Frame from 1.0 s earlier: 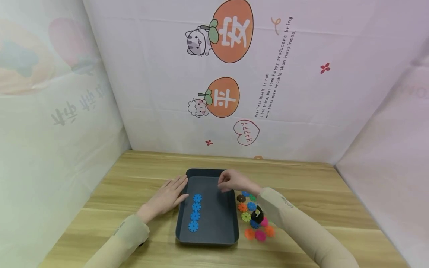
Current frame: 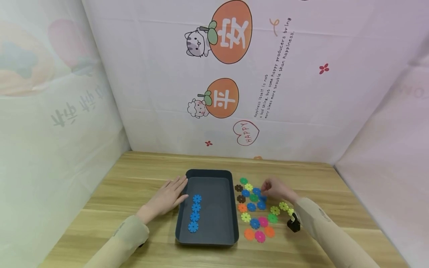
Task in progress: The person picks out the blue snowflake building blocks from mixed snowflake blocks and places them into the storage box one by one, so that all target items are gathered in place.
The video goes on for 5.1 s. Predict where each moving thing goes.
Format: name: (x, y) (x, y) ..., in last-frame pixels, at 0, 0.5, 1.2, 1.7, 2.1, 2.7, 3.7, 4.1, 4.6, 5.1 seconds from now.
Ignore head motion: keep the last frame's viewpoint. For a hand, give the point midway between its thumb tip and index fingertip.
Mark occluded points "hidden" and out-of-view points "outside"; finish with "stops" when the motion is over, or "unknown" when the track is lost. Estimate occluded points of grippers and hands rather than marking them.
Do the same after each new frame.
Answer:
blue snowflake block: (262, 198) (262, 198) (262, 197) (261, 196) (253, 187) (234, 177) (202, 185) (198, 188) stops
right hand: (266, 194) (268, 199) (269, 198) (268, 194) (260, 186) (241, 176) (209, 183) (204, 185) stops

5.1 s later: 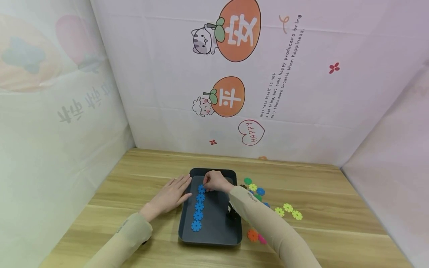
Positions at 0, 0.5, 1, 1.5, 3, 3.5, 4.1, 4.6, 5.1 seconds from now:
right hand: (208, 187) (208, 187) (214, 182) (238, 180) (266, 193) (266, 193) (266, 193) (267, 192) (262, 190)

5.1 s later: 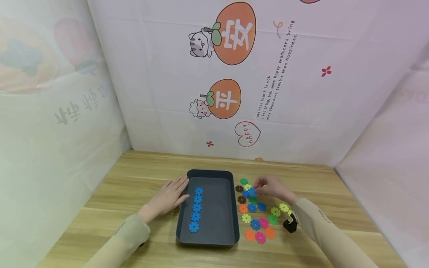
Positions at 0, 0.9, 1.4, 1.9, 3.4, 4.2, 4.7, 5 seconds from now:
blue snowflake block: (252, 191) (232, 201) (220, 213) (214, 222) stops
right hand: (259, 190) (239, 199) (228, 210) (221, 219) (224, 214) (259, 200) (266, 205) (266, 207)

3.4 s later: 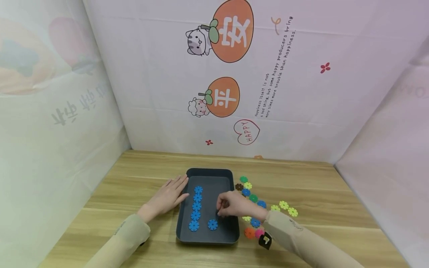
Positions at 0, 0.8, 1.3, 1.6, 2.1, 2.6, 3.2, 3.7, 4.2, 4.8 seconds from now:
blue snowflake block: (261, 205) (261, 205) (262, 204) (261, 204) (262, 203) (261, 204) (257, 200) (242, 197) (227, 200) (216, 211)
right hand: (223, 213) (259, 199) (266, 203) (266, 205) (267, 205) (268, 203) (263, 198) (249, 194) (234, 198) (223, 208)

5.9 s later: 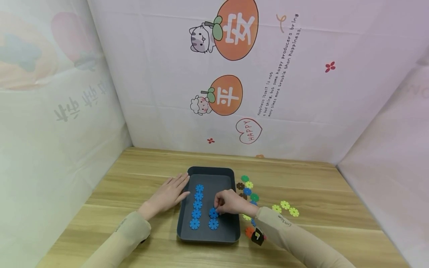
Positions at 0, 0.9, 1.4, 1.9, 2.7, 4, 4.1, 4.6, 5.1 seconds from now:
blue snowflake block: (247, 191) (247, 191) (247, 191) (247, 191) (246, 191) (247, 191) (246, 190) (235, 187) (221, 198)
right hand: (220, 210) (225, 202) (249, 190) (257, 191) (253, 194) (254, 188) (252, 187) (243, 185) (227, 195)

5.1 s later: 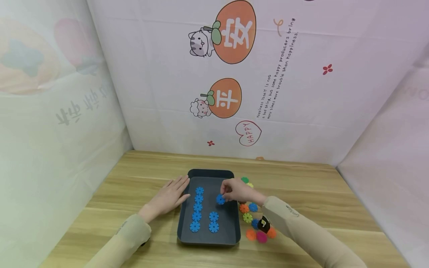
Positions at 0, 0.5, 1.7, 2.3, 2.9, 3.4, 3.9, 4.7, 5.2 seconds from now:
blue snowflake block: (221, 199) (216, 204) (213, 206) stops
right hand: (227, 196) (222, 201) (220, 202) (230, 192) (252, 199) (259, 208) (258, 209) (259, 209) (260, 204)

